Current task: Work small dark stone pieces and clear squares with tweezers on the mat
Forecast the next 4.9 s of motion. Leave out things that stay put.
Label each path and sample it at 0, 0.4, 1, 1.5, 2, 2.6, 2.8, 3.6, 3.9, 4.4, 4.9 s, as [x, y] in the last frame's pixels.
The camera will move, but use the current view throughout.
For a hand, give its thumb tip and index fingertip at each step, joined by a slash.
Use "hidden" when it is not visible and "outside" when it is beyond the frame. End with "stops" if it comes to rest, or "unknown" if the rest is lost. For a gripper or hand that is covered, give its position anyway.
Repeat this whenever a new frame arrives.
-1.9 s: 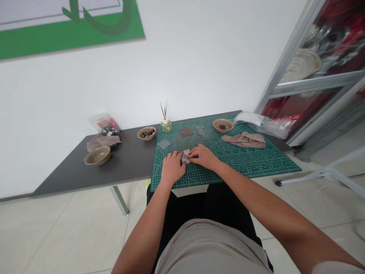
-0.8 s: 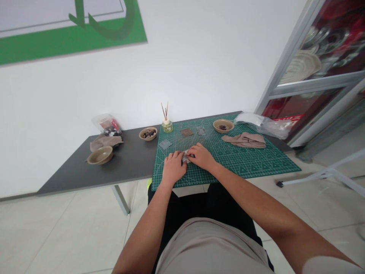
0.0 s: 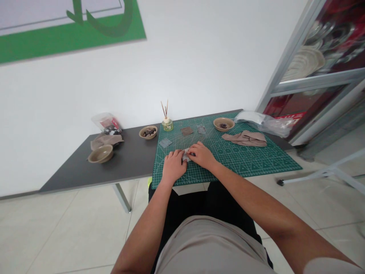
light gray sandpaper square: [186, 155] [186, 155] [185, 155] [187, 156] [185, 156] [186, 156] [186, 154] [186, 152] [188, 149] [189, 147] [179, 154]
left hand: [185, 160]/[186, 152] [185, 159]/[185, 153] [185, 159]/[186, 153] [184, 158]/[185, 152] [182, 157]/[183, 158] [183, 155]/[183, 156] [180, 153]/[180, 154] [177, 153]/[176, 153] [177, 154]/[175, 153] [178, 155]/[176, 154] [177, 157]/[178, 155]
right hand: [187, 155]/[187, 156] [187, 157]/[188, 158] [187, 157]/[187, 158] [186, 153]/[185, 152] [185, 156]/[182, 153] [186, 154]/[183, 153] [186, 155]/[186, 148] [186, 152]/[187, 144] [186, 150]/[188, 147] [187, 148]/[185, 147] [184, 157]/[175, 152]

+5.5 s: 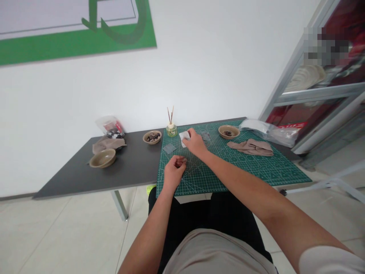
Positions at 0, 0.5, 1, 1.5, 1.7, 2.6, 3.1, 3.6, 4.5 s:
gray sandpaper square: [169, 148] [169, 148] [169, 148] [166, 149] [165, 150] [166, 150] [168, 150] [191, 152] [194, 159]
right hand: [185, 139]/[185, 134] [178, 137]/[177, 133] [172, 142]/[175, 137] [161, 151]/[166, 145] [163, 150]/[166, 146] [164, 151]/[166, 145] [163, 149]/[165, 145] [192, 149]/[191, 148] [193, 159]/[194, 158]

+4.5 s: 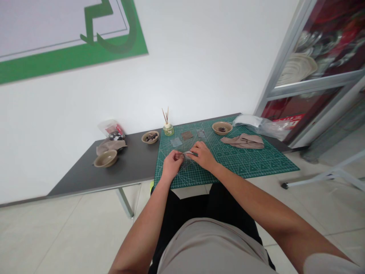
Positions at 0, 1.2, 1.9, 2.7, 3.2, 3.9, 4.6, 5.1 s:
right hand: [186, 155]/[188, 154] [186, 159]/[177, 152] [187, 158]/[178, 150] [187, 159]/[177, 151] [186, 160]/[177, 151] [186, 161]/[176, 153] [187, 160]/[177, 152] [188, 158]/[180, 150]

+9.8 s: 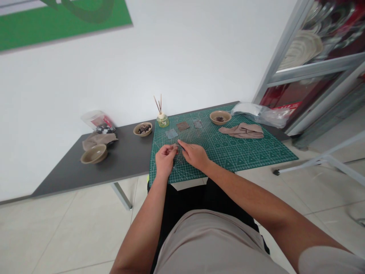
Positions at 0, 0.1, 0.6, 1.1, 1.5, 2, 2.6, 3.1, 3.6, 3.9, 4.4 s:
right hand: [183, 151]/[177, 141] [182, 151]/[176, 142] [183, 152]/[175, 144] [184, 150]/[177, 142] [185, 147]/[180, 142] [182, 150]/[179, 146] [180, 147]/[179, 147] [181, 148]/[180, 148] [182, 147]/[183, 150] [182, 147]/[179, 146] [180, 148]/[180, 147]

